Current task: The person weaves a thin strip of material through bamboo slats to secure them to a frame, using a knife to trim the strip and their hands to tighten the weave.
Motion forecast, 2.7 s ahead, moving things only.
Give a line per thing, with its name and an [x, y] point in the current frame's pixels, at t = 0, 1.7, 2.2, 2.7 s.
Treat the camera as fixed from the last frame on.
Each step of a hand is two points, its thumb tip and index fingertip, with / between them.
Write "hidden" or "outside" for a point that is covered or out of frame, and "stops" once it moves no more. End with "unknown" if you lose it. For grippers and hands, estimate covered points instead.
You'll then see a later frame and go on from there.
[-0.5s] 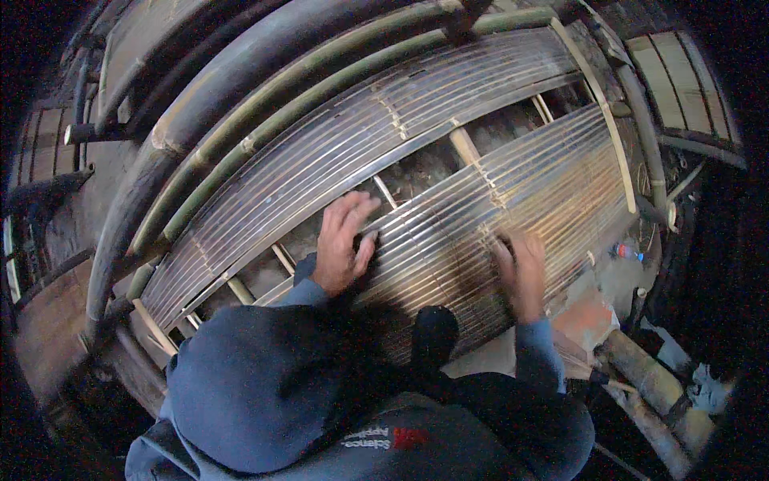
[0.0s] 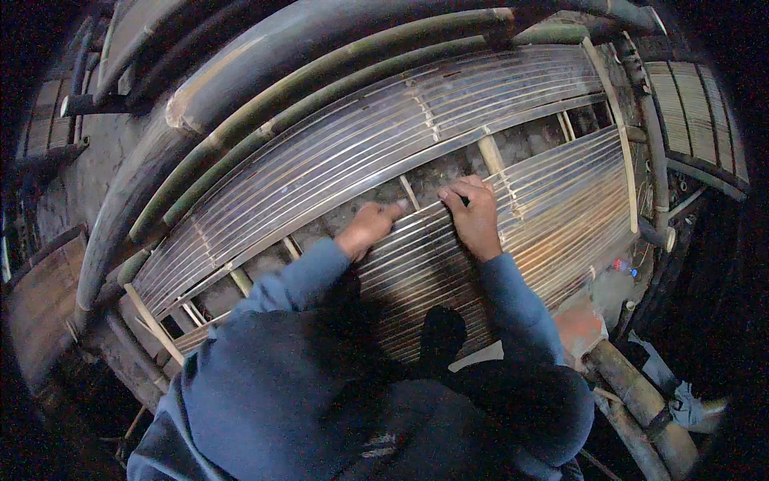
thin flexible binding strip: [442, 196] [658, 294] [569, 372] [526, 285]
left hand: [399, 211]/[400, 220] [374, 202]/[379, 189] [441, 260]/[446, 268] [464, 276]/[472, 257]
right hand: [444, 192]/[449, 192] [658, 330]/[662, 316] [586, 367]/[588, 359] [538, 282]/[529, 285]

